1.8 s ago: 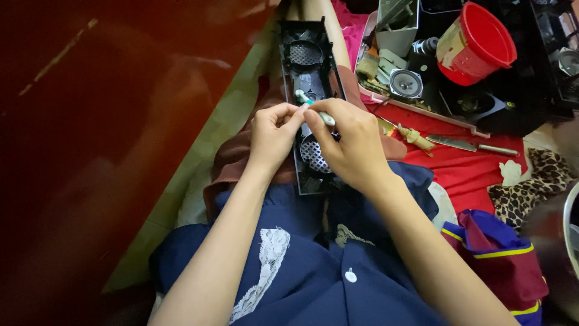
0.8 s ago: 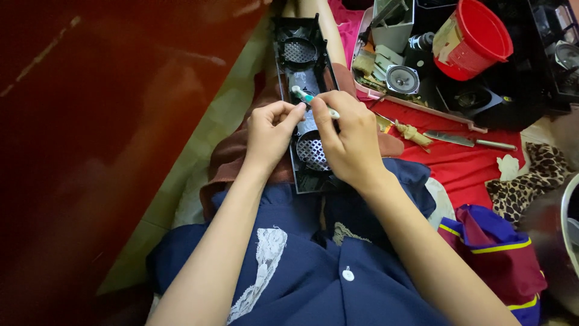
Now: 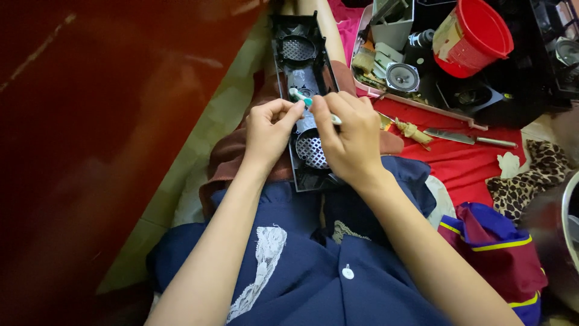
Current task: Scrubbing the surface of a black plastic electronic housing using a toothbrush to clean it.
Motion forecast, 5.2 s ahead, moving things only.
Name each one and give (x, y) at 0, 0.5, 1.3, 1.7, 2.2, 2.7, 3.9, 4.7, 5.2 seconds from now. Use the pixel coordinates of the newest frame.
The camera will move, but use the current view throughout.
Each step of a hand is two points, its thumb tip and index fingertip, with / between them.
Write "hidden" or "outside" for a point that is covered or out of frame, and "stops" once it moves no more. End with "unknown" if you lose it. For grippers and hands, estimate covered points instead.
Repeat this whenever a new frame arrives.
white and teal toothbrush: (313, 106) (327, 121) (335, 127) (337, 126) (333, 116) (335, 122) (335, 118) (333, 116) (335, 120)
left hand: (302, 105)/(302, 114) (301, 105)/(302, 113) (302, 106)/(303, 113) (301, 105)/(301, 113) (301, 104)/(302, 112) (282, 92)/(300, 114) (290, 100)/(300, 115) stops
right hand: (315, 97)/(314, 114) (333, 92)/(325, 130) (354, 92)/(334, 131) (354, 92)/(335, 130) (350, 87)/(331, 122) (357, 89)/(334, 124) (357, 87)/(333, 122) (350, 83)/(331, 122) (351, 87)/(334, 125)

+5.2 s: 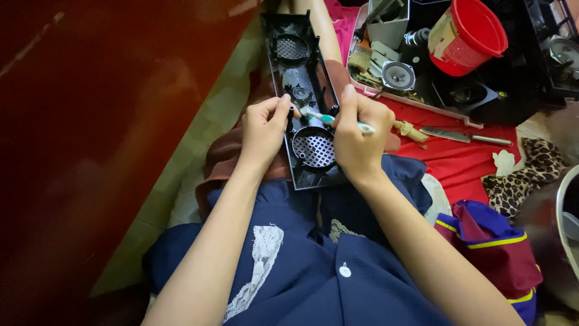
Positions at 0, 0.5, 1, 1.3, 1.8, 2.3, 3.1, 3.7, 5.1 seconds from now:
white and teal toothbrush: (333, 120) (329, 128) (339, 92) (325, 122) (381, 87) (384, 98) (331, 119) (342, 109) (500, 103)
left hand: (288, 98)/(297, 115) (288, 101)/(298, 117) (279, 95)/(281, 100) (270, 99)/(275, 120) (372, 174)/(337, 153) (351, 167)/(335, 146) (228, 115)/(240, 121) (221, 111)/(244, 114) (439, 90)/(426, 88)
right hand: (349, 87)/(332, 125) (341, 95)/(327, 134) (348, 82)/(333, 92) (315, 126)/(309, 115) (436, 83)/(407, 82) (428, 129)/(408, 109) (373, 118)/(361, 132) (363, 112)/(352, 123) (483, 94)/(479, 111)

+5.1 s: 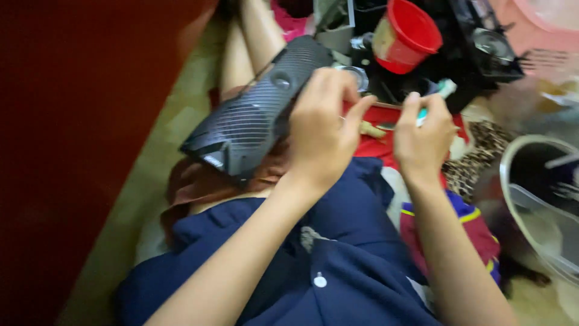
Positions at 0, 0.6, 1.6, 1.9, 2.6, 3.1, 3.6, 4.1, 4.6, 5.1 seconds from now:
white and teal toothbrush: (431, 103) hidden hidden hidden (525, 194) (482, 108) (299, 101) (311, 103) (314, 100) (302, 101)
left hand: (368, 102)/(354, 101) (381, 167)/(382, 161) (380, 169)/(376, 158) (380, 170)/(376, 158) (377, 169)/(373, 159) (377, 135)/(371, 133) (328, 177)/(315, 144) (328, 181)/(323, 149) (327, 182)/(314, 140) (331, 178)/(299, 120)
right hand: (415, 97)/(415, 112) (537, 183)/(546, 194) (518, 183)/(516, 200) (523, 185)/(527, 205) (546, 149)/(525, 178) (464, 90)/(474, 107) (294, 111)/(302, 131) (297, 116)/(303, 126) (300, 114)/(301, 120) (297, 116)/(299, 94)

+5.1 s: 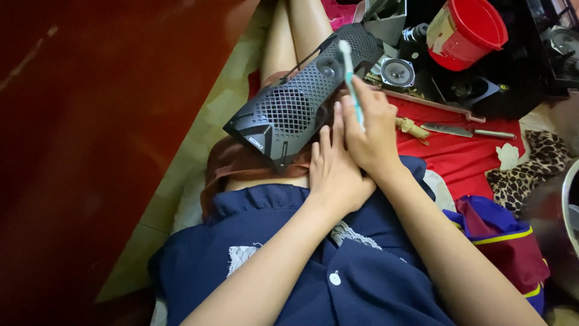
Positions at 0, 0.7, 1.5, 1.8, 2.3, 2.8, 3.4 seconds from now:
white and teal toothbrush: (351, 85) (343, 89) (330, 81) (344, 79) (320, 105) (328, 107) (340, 105)
left hand: (372, 170)/(345, 106) (367, 171)/(353, 128) (384, 147)/(366, 105) (379, 148)/(358, 106) (373, 151)/(366, 136) (331, 120)/(341, 114) (361, 146)/(357, 117)
right hand: (345, 101)/(349, 77) (335, 110)/(338, 79) (323, 104)/(328, 76) (331, 94)/(340, 71) (321, 118)/(319, 108) (328, 119)/(328, 118) (335, 114)/(336, 115)

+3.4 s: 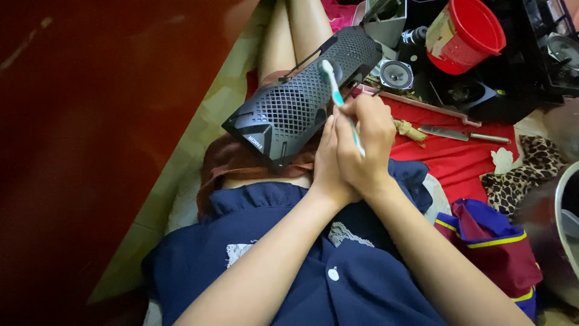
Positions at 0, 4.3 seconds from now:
white and teal toothbrush: (341, 104) (352, 95)
right hand: (336, 113)/(337, 114) (341, 107)/(346, 105)

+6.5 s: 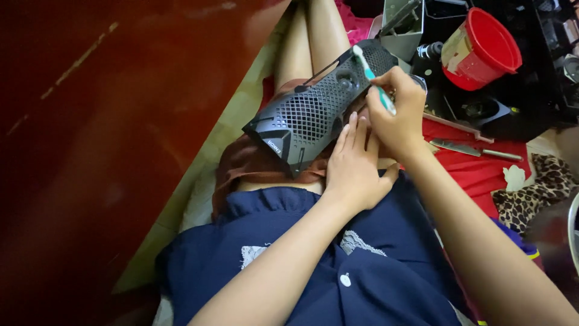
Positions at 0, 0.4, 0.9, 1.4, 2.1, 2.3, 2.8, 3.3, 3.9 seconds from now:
white and teal toothbrush: (373, 79) (384, 45) (394, 72) (375, 68) (389, 72) (374, 92) (403, 68) (381, 73) (401, 69)
right hand: (376, 91)/(377, 84) (388, 50)/(389, 48) (395, 81)/(396, 76) (373, 80)/(378, 73) (381, 80)/(388, 74) (367, 104)/(371, 98) (398, 73)/(400, 73) (379, 84)/(381, 82) (398, 77)/(400, 75)

